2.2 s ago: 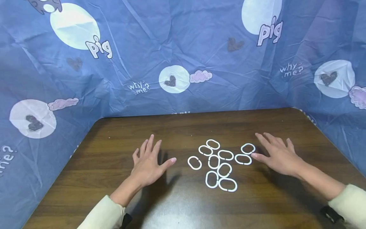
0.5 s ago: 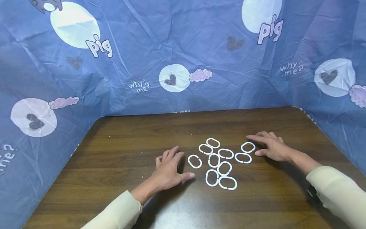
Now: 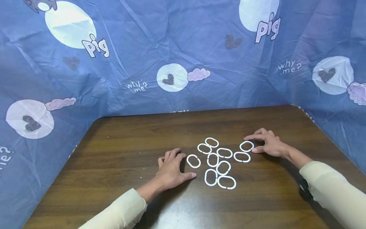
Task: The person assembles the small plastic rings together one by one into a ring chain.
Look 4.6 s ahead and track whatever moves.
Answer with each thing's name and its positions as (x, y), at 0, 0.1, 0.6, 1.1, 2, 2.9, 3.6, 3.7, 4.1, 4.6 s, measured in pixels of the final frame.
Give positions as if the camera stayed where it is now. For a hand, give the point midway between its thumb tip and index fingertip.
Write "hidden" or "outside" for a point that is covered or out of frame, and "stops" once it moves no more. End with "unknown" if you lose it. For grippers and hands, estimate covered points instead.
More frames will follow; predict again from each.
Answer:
white plastic ring: (193, 161) (193, 161) (193, 162) (195, 163) (193, 163) (191, 153) (195, 151) (196, 151) (197, 150) (199, 150)
white plastic ring: (246, 146) (246, 146) (247, 147) (248, 147) (248, 146) (248, 131) (241, 128) (239, 128) (234, 128) (226, 128)
left hand: (188, 162) (188, 162) (191, 160) (195, 160) (192, 162) (190, 151) (194, 150) (194, 150) (195, 149) (197, 147)
right hand: (243, 144) (243, 144) (244, 145) (244, 144) (245, 144) (246, 132) (240, 130) (238, 130) (234, 129) (226, 131)

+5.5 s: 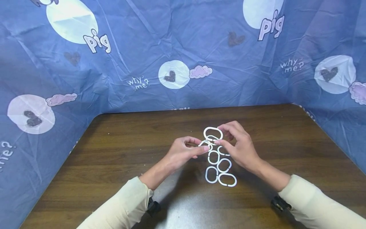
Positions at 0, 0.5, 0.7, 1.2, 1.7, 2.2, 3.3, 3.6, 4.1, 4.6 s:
white plastic ring: (213, 134) (211, 134) (210, 134) (210, 134) (210, 133) (209, 134) (210, 141) (210, 144) (211, 146) (210, 150)
right hand: (213, 135) (210, 136) (210, 135) (210, 135) (210, 134) (209, 134) (210, 138) (209, 141) (209, 143) (207, 146)

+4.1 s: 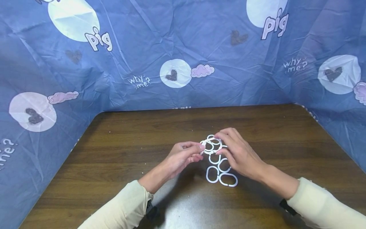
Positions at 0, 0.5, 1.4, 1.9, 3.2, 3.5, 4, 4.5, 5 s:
white plastic ring: (206, 147) (205, 150) (208, 155) (207, 155) (201, 147) stops
white plastic ring: (212, 146) (211, 150) (203, 162) (199, 166) (200, 160) stops
right hand: (211, 143) (209, 146) (208, 151) (212, 144) (240, 145) (241, 150) (239, 152) stops

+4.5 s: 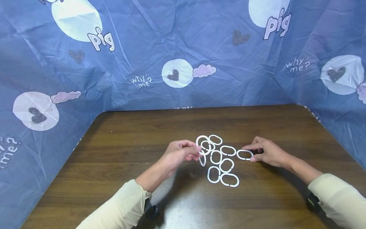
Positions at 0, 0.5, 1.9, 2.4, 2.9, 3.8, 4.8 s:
white plastic ring: (202, 158) (203, 157) (204, 157) (206, 157) (209, 158) stops
white plastic ring: (245, 155) (244, 155) (244, 136) (234, 136) (227, 139) (220, 143) (217, 145)
right hand: (241, 153) (240, 154) (241, 137) (231, 137) (225, 139) (218, 144) (217, 145)

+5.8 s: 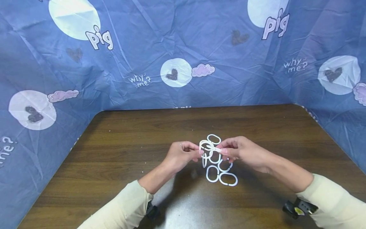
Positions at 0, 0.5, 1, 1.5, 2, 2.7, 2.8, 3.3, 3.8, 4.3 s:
white plastic ring: (206, 149) (212, 156) (212, 157) (214, 153) (212, 150) stops
white plastic ring: (205, 160) (214, 161) (213, 165) (213, 164) (209, 163) (209, 162) (207, 162) (208, 162) stops
white plastic ring: (213, 148) (213, 149) (212, 151) (209, 143) stops
left hand: (200, 151) (201, 148) (202, 146) (198, 143) stops
right hand: (216, 149) (214, 151) (212, 152) (215, 147) (230, 142) (227, 146) (226, 146) (224, 147) (223, 148) (227, 147)

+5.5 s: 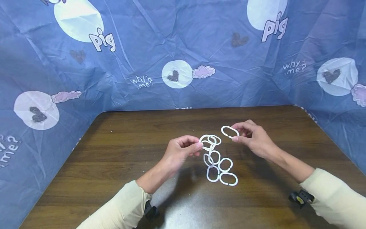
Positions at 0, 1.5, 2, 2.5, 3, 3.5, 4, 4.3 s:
white plastic ring: (211, 149) (213, 154) (211, 155) (212, 156) (211, 159) (207, 165) (206, 164) (205, 163)
white plastic ring: (209, 160) (211, 161) (210, 162) (212, 162) (212, 168) (211, 170) (210, 170) (207, 170)
white plastic ring: (208, 142) (209, 143) (208, 145) (208, 146) (208, 149) (208, 154) (207, 154) (205, 150)
white plastic ring: (230, 132) (216, 132) (214, 132) (212, 140) (214, 145) (210, 148) (210, 147) (204, 141)
right hand: (227, 133) (215, 134) (213, 134) (211, 140) (213, 145) (211, 148) (212, 148) (219, 141)

